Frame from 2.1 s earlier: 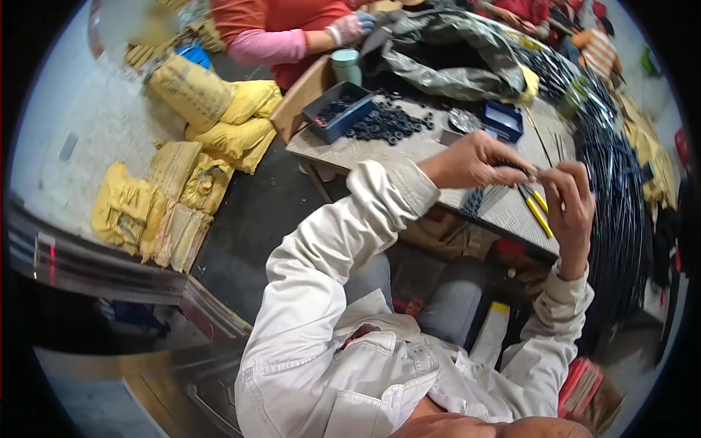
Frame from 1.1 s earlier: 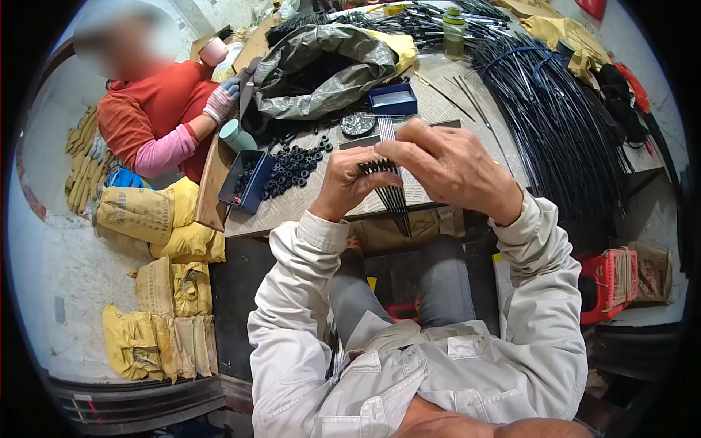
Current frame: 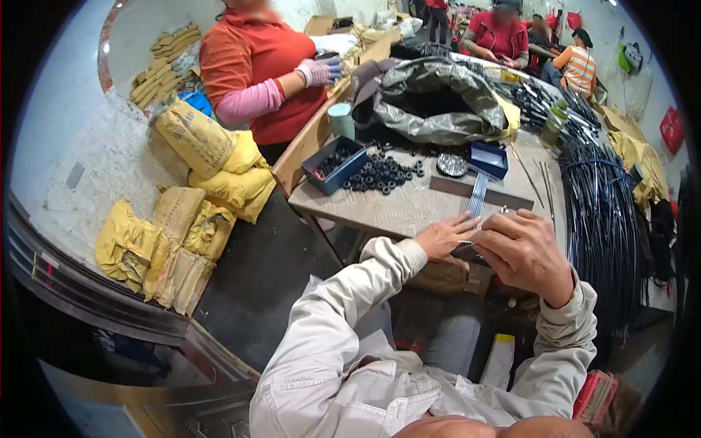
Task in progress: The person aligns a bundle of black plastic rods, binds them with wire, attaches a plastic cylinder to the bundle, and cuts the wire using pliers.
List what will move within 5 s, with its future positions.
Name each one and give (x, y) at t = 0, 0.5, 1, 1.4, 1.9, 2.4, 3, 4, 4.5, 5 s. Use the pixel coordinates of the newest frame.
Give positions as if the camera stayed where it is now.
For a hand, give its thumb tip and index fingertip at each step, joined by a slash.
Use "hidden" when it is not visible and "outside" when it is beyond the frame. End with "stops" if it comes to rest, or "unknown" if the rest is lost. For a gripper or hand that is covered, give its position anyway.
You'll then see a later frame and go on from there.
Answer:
bundle of black rods: (471, 224) (477, 309) (437, 279) (429, 267) (447, 290) (434, 308) (415, 328) (402, 302) (401, 303) (398, 307)
thin metal wire: hidden hidden hidden hidden hidden hidden (428, 268) (418, 254) stops
left hand: (465, 270)/(480, 229) (468, 274)/(483, 258) (411, 253)/(402, 226) (405, 317)/(423, 305) (441, 330)/(444, 324) (442, 311)/(448, 316) (431, 274)/(440, 277) (421, 260)/(430, 264) stops
right hand: (484, 251)/(484, 244) (504, 396)/(505, 392) (494, 394)/(503, 371) (405, 364)/(403, 360) (428, 325)/(423, 317) (439, 326)/(433, 314) (432, 182)/(426, 178) (427, 116)/(420, 110) (421, 119)/(409, 114) (421, 116)/(413, 113)

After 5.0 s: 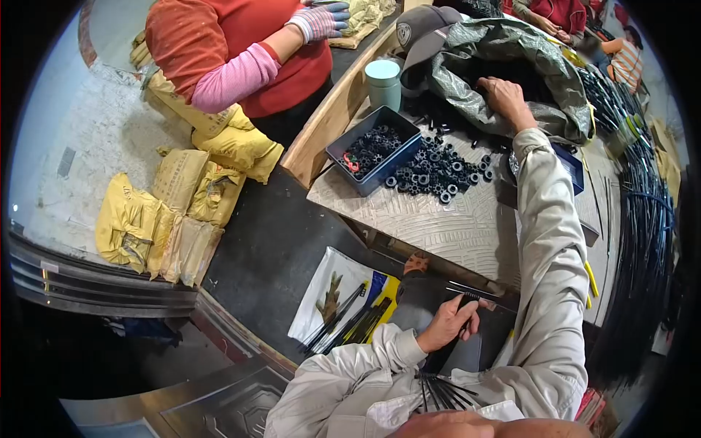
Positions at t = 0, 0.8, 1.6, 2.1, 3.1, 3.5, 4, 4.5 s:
bundle of black rods: (440, 353) (446, 371) (452, 380) (446, 371) (479, 397) (484, 397) (487, 396) (491, 392)
thin metal wire: (471, 292) (476, 311) (476, 316) (476, 308) (513, 347) (512, 352) (513, 356) (515, 350)
long black plastic cylinder: hidden (503, 234) hidden hidden (541, 322) (532, 321) (533, 323) (526, 318)
left hand: (474, 305)/(483, 306) (480, 322)/(485, 324) (480, 326)/(484, 328) (480, 319)/(483, 323) (498, 357)/(499, 349) (500, 363)/(499, 340) (502, 364)/(501, 340) (506, 360)/(502, 339)
right hand: (490, 93)/(479, 86) (509, 254)/(517, 240) (507, 159)/(499, 156) (476, 143)/(476, 134) (525, 326)/(517, 319) (515, 329)/(510, 323) (521, 328)/(517, 324) (508, 328)/(516, 322)

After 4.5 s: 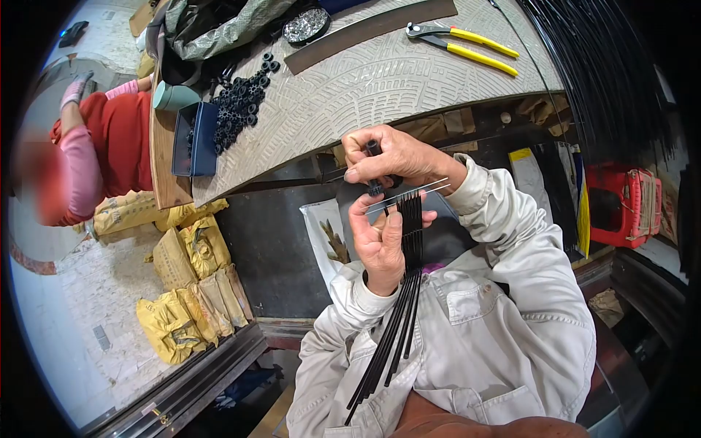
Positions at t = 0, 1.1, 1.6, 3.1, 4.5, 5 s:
bundle of black rods: (412, 263) (405, 267) (403, 265) (372, 267) (381, 278) (390, 285)
thin metal wire: (409, 194) (399, 188) (397, 195) (356, 201) (342, 212) (352, 218)
long black plastic cylinder: (376, 152) (369, 157) (372, 164) (383, 212) (374, 225) (386, 230)
short black plastic cylinder: (375, 186) hidden hidden (333, 220) (319, 218) (327, 221)
left hand: (395, 215)/(378, 193) (385, 206)/(374, 189) (379, 211)/(372, 192) (351, 225)/(337, 209) (316, 236)/(321, 218) (326, 238)/(336, 222)
right hand: (351, 181)/(370, 165) (353, 192)/(377, 166) (352, 203)/(375, 171) (355, 226)/(357, 219) (342, 235)/(339, 226) (351, 241)/(349, 231)

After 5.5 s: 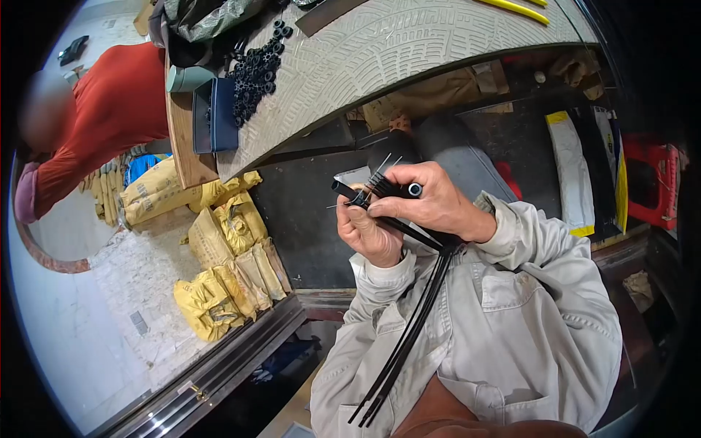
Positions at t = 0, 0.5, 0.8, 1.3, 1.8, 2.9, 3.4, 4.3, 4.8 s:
bundle of black rods: (440, 250) (451, 242) (435, 245) (423, 259) (424, 254) (423, 251) (424, 248) stops
thin metal wire: (370, 184) (374, 173) (391, 151) (408, 157) (403, 150) (385, 150) (386, 146) (379, 158) (379, 157)
long black plastic cylinder: (411, 191) (414, 174) (461, 135) (359, 141) (355, 133) (353, 131) (351, 133) (358, 135) (357, 137)
short black plastic cylinder: (345, 191) (355, 178) (368, 157) hidden hidden hidden hidden hidden hidden
left hand: (348, 212)/(359, 189) (356, 200)/(372, 182) (375, 180)/(366, 157) (391, 182)/(384, 164) (386, 172)/(380, 150) (382, 166)/(374, 146) (379, 164)/(372, 143) (378, 174)/(370, 148) (374, 178)/(369, 154)
right hand: (377, 212)/(378, 201) (383, 198)/(380, 192) (459, 91)/(439, 95) (344, 149)/(323, 115) (357, 134)/(327, 105) (359, 131)/(329, 103) (359, 139)/(323, 116) (365, 140)/(325, 118) (363, 154)/(319, 96)

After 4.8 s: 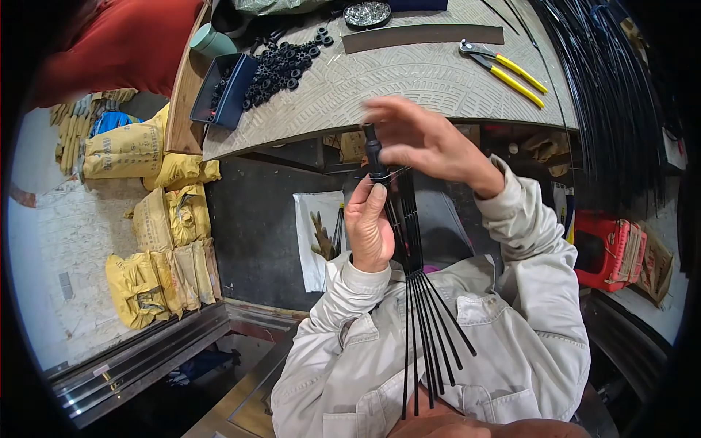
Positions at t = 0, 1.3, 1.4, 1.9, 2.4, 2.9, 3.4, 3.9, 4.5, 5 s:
bundle of black rods: (413, 263) (424, 267) (427, 268) (405, 252) (322, 259) (303, 262) (297, 258) (296, 253) (300, 247) (294, 254)
thin metal wire: (388, 175) (371, 186) (371, 186) (396, 201) (343, 242) (320, 240) (311, 236) (321, 233) (322, 237) (319, 243)
long black plastic cylinder: (375, 153) (334, 172) (334, 174) (369, 184) (316, 229) (289, 228) (279, 231) (285, 232) (286, 232) (285, 243)
left hand: (380, 192)/(379, 171) (345, 202)/(357, 180) (343, 204)/(355, 182) (331, 230)/(365, 178) (333, 248)/(323, 231) (304, 247)/(295, 229) (297, 248)/(295, 234) (298, 251)/(301, 226) (299, 249)/(310, 228) (296, 265)/(306, 231)
right hand: (387, 166)/(368, 107) (372, 205)/(366, 197) (374, 204)/(364, 199) (387, 215)/(380, 208) (342, 251)/(351, 241) (321, 250)/(324, 240) (320, 251)/(329, 242) (324, 246)/(326, 240) (327, 250)/(328, 239) (324, 254)/(328, 246)

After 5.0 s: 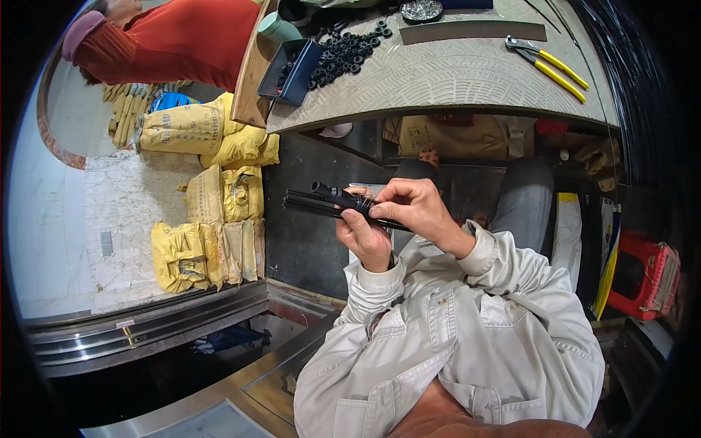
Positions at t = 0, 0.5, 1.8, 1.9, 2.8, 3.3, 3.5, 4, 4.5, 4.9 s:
bundle of black rods: (345, 210) (345, 222) (416, 185) (410, 195) (389, 199) (382, 225) (393, 230) (384, 228) (382, 236) (388, 236)
thin metal wire: (370, 203) (375, 219) (435, 187) (431, 193) (419, 197) (420, 229) (427, 229) (427, 231) (427, 231) (434, 237)
long black plastic cylinder: (338, 197) (340, 213) (423, 172) (417, 180) (401, 192) (399, 223) (409, 227) (402, 225) (404, 232) (410, 235)
yellow-handled pliers: (547, 66) (547, 66) (532, 55) (533, 55) (490, 127) (470, 194) (468, 194) (466, 190) (470, 200) (471, 171)
left hand: (346, 216)/(359, 191) (350, 232)/(369, 207) (437, 193)/(423, 172) (435, 201)/(422, 185) (419, 200)/(414, 197) (429, 226)/(412, 221) (433, 228)/(422, 223) (431, 224)/(419, 218) (429, 235)/(418, 219) (447, 244)/(432, 230)
right hand: (373, 215)/(378, 209) (377, 234)/(385, 209) (538, 65)/(548, 52) (542, 72)/(554, 65) (487, 159)/(477, 148) (504, 181)/(470, 168) (499, 185)/(467, 170) (497, 187)/(470, 168) (503, 200)/(486, 183) (494, 154)/(458, 142)

